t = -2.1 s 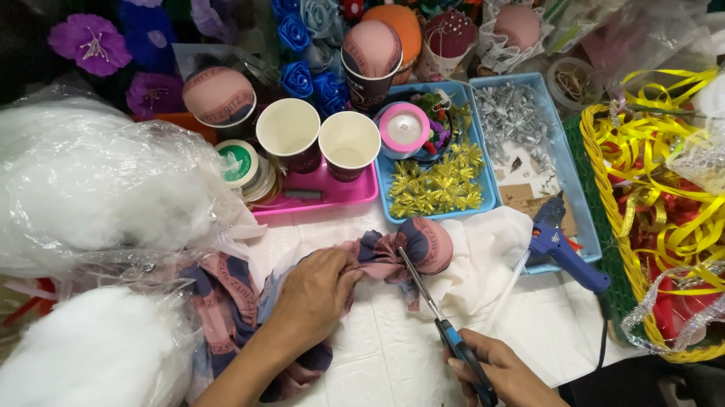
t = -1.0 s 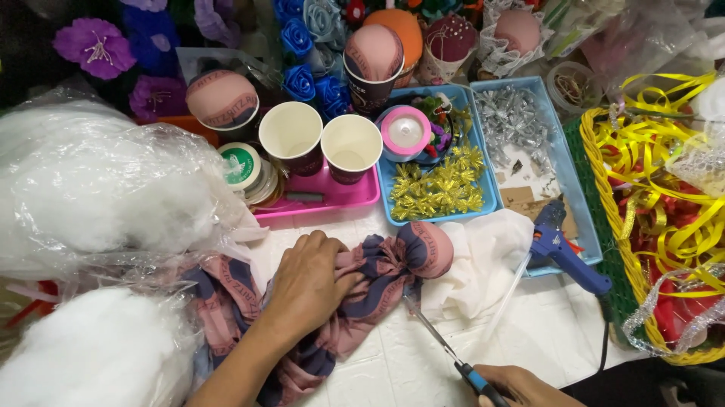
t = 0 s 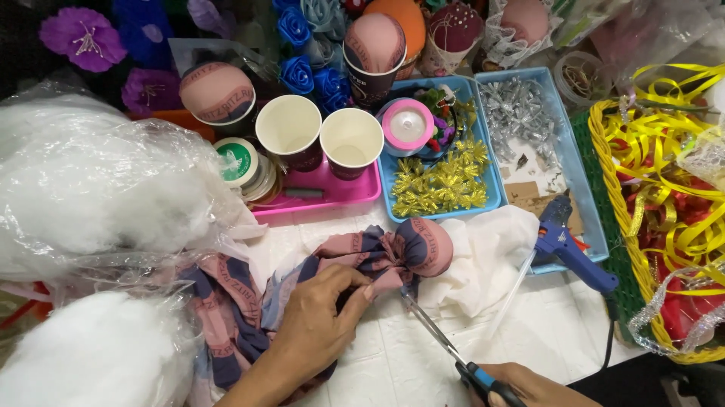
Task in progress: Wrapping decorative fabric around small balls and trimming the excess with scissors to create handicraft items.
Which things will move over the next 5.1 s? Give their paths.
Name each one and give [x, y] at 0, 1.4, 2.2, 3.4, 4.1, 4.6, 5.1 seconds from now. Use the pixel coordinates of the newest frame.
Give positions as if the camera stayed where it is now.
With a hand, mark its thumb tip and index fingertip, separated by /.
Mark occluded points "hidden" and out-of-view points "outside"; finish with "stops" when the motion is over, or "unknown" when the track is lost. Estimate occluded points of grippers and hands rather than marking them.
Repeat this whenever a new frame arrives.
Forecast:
pink and navy fabric-wrapped ball: [425, 246] [422, 253] [420, 250] [406, 246] [408, 245] [402, 240] [386, 220]
pink and navy patterned scarf: [255, 317] [274, 316] [270, 312] [282, 336] [261, 319] [283, 336] [289, 334]
black and blue scissors: [460, 360] [453, 341] [440, 338] [433, 338] [436, 346] [454, 325] [448, 350]
left hand: [369, 289]/[369, 290] [402, 329]/[405, 321] [396, 301]/[402, 301] [384, 256]/[350, 281] [352, 262]/[341, 273] [346, 263]/[353, 266] [359, 282]/[389, 260]
right hand: [485, 390]/[471, 397] [465, 364]/[471, 392] [456, 359]/[450, 386] [440, 371]/[455, 378] [443, 368]/[460, 386] [460, 337]/[459, 376] [457, 385]/[460, 386]

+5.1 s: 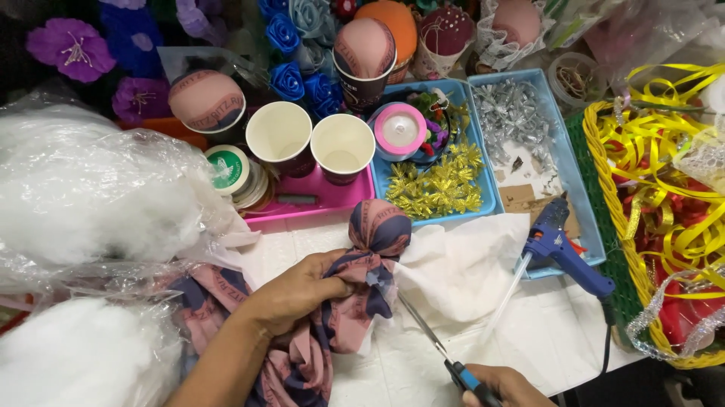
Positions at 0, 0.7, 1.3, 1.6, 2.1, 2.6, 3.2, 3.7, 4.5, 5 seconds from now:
pink and navy fabric-wrapped ball: [379, 228] [375, 236] [372, 220] [353, 221] [347, 213] [317, 191] [337, 218] [356, 214] [424, 294] [425, 254]
pink and navy patterned scarf: [283, 345] [286, 351] [226, 313] [213, 312] [217, 311] [218, 306] [214, 303] [219, 314] [233, 325] [237, 322]
black and blue scissors: [446, 357] [482, 331] [453, 277] [500, 232] [527, 231] [494, 310] [476, 284] [537, 337] [447, 357] [447, 361]
white cloth: [464, 266] [464, 266] [418, 283] [433, 272] [450, 266] [430, 293] [418, 316] [475, 235] stops
left hand: [353, 291]/[384, 268] [361, 305]/[384, 275] [378, 319]/[406, 265] [363, 318]/[399, 265] [356, 292]/[381, 267] [346, 272]/[372, 278] [354, 327]/[368, 315] [352, 303]/[381, 272] [395, 312]/[405, 269] [394, 260]/[405, 238]
right hand: [456, 392]/[459, 394] [498, 339]/[474, 375] [412, 328]/[423, 292] [469, 272]/[483, 244] [506, 273]/[513, 251] [497, 363]/[473, 346] [450, 307]/[434, 297] [514, 382]/[516, 368] [444, 350]/[434, 382] [449, 369]/[434, 390]

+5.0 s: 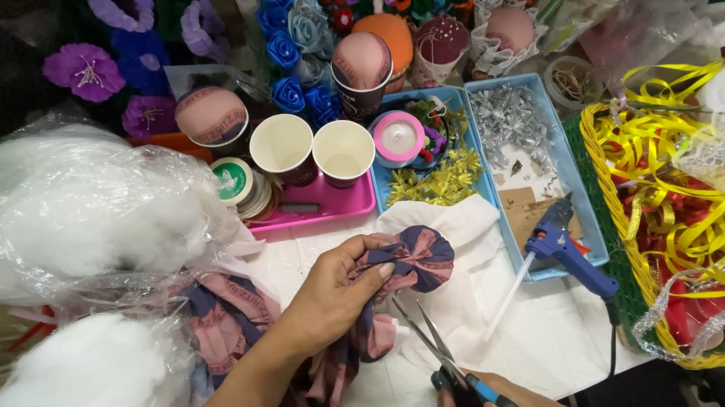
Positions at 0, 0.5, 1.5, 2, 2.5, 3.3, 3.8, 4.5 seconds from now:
pink and navy fabric-wrapped ball: [421, 258] [445, 260] [439, 260] [441, 256] [435, 267] [449, 274] [428, 262] [434, 269]
pink and navy patterned scarf: [238, 328] [254, 327] [245, 331] [248, 344] [240, 343] [240, 336] [237, 329] [238, 325]
black and blue scissors: [450, 365] [461, 346] [434, 324] [434, 316] [425, 329] [427, 332] [421, 323] [417, 322]
left hand: [391, 265]/[402, 243] [429, 268]/[421, 265] [383, 285]/[383, 283] [408, 306]/[383, 274] [384, 304]/[375, 296] [395, 296]/[407, 285] [389, 288]/[384, 270] [388, 297]/[392, 275]
right hand: [452, 373]/[437, 395] [499, 372]/[428, 403] [466, 346]/[407, 333] [476, 349]/[414, 343] [465, 378]/[400, 355] [428, 361]/[413, 350] [423, 321]/[401, 330] [411, 348]/[396, 336]

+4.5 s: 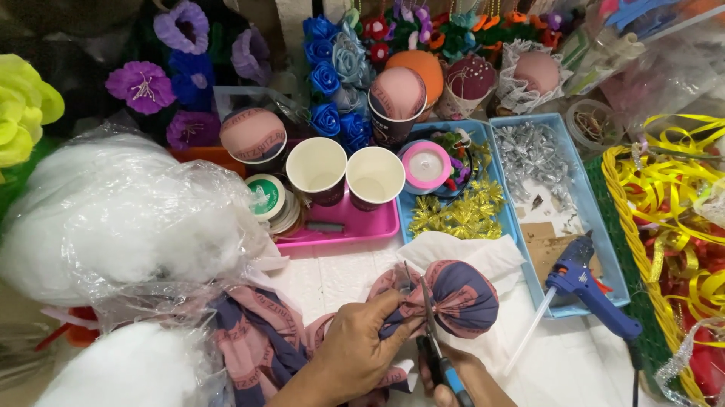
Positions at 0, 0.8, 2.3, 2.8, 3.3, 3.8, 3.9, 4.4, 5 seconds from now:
pink and navy fabric-wrapped ball: [460, 298] [456, 297] [456, 299] [439, 294] [437, 295] [448, 289] [459, 292] [444, 286] [440, 296]
black and blue scissors: [436, 350] [434, 352] [440, 354] [443, 355] [448, 361] [459, 347] [457, 339] [452, 330] [458, 335]
left hand: [413, 323]/[416, 301] [423, 331]/[393, 338] [428, 345]/[408, 348] [427, 347]/[417, 347] [424, 348]/[411, 351] [414, 336]/[408, 284] [414, 332]/[417, 296] [392, 341]/[421, 307] [374, 330]/[407, 298]
right hand: [431, 378]/[413, 363] [420, 370]/[420, 371] [427, 376]/[436, 387] [438, 378]/[423, 387] [438, 376]/[457, 395] [470, 370]/[451, 400] [476, 367]/[449, 396] [473, 352]/[440, 388] [474, 342]/[459, 392]

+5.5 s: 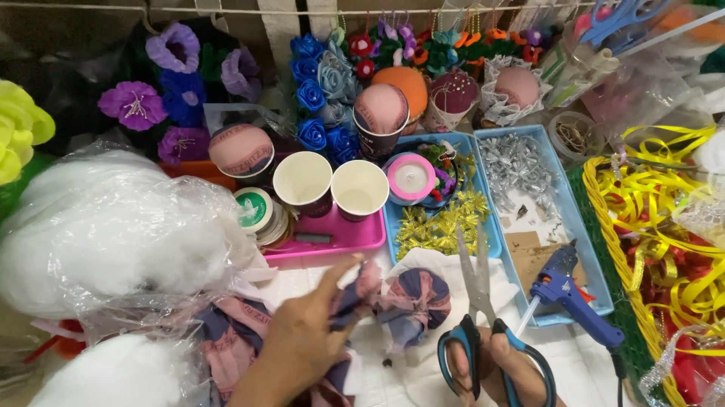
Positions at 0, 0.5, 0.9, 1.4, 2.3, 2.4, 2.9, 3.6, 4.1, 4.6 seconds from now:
pink and navy fabric-wrapped ball: [415, 301] [415, 301] [401, 296] [112, 301] [248, 224] [252, 221] [285, 209] [299, 210] [234, 215] [197, 248]
pink and navy patterned scarf: [244, 345] [245, 329] [235, 365] stops
black and blue scissors: [484, 319] [549, 317] [586, 329] [481, 301] [431, 305] [433, 309] [429, 301] [435, 305] [432, 304] [453, 340]
white cloth: [455, 300] [455, 300] [455, 300] outside [335, 394] [336, 397] [341, 379] [339, 371] [325, 370] [331, 353]
left hand: [359, 316]/[356, 258] [381, 313]/[352, 259] [394, 327]/[394, 267] [120, 317]/[212, 245] [244, 299]/[297, 189] [244, 300]/[301, 186] [260, 262]/[347, 205] [276, 248]/[362, 230] [203, 269]/[300, 203] [170, 315]/[290, 232]
right hand: [495, 333]/[463, 374] [546, 343]/[502, 359] [578, 356]/[528, 353] [452, 309]/[481, 301] [433, 324]/[448, 286] [437, 326]/[450, 286] [430, 323]/[450, 287] [444, 329]/[439, 274] [449, 332]/[447, 279] [374, 329]/[372, 331]

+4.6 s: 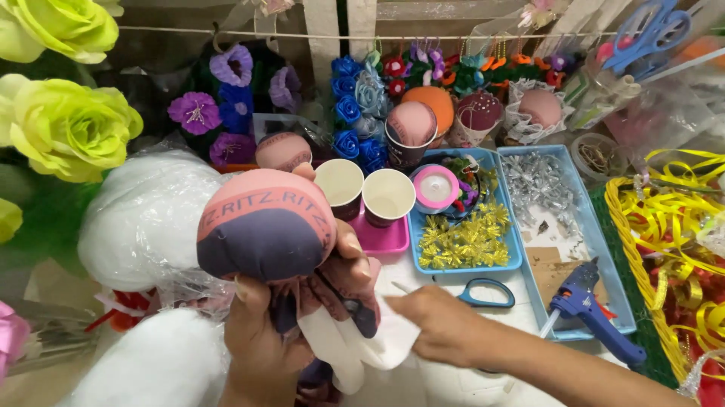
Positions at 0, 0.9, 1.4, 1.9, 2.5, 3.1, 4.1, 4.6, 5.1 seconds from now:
pink and navy fabric-wrapped ball: [266, 226] [395, 293] [393, 330] [383, 294] [383, 316] [382, 348] stops
white cloth: [362, 337] [470, 284] [431, 272] [407, 285] [389, 284] stops
long plastic bag of white stuffing: [156, 362] [156, 362] [156, 362] [156, 362] [156, 362] outside outside outside outside
left hand: [247, 276]/[337, 222] [400, 308]/[374, 252] [415, 341]/[382, 294] [384, 321]/[361, 271] [370, 372]/[350, 328] [197, 394]/[116, 335] [193, 366]/[181, 332] [217, 306]/[171, 265] [195, 254]/[215, 221]
right hand: [396, 328]/[395, 330] [464, 261]/[440, 233] [423, 290]/[417, 275] [411, 304]/[404, 271] [336, 308]/[322, 283] [192, 366]/[165, 335] [254, 341]/[211, 330] [234, 253]/[231, 208] [281, 238]/[273, 226]

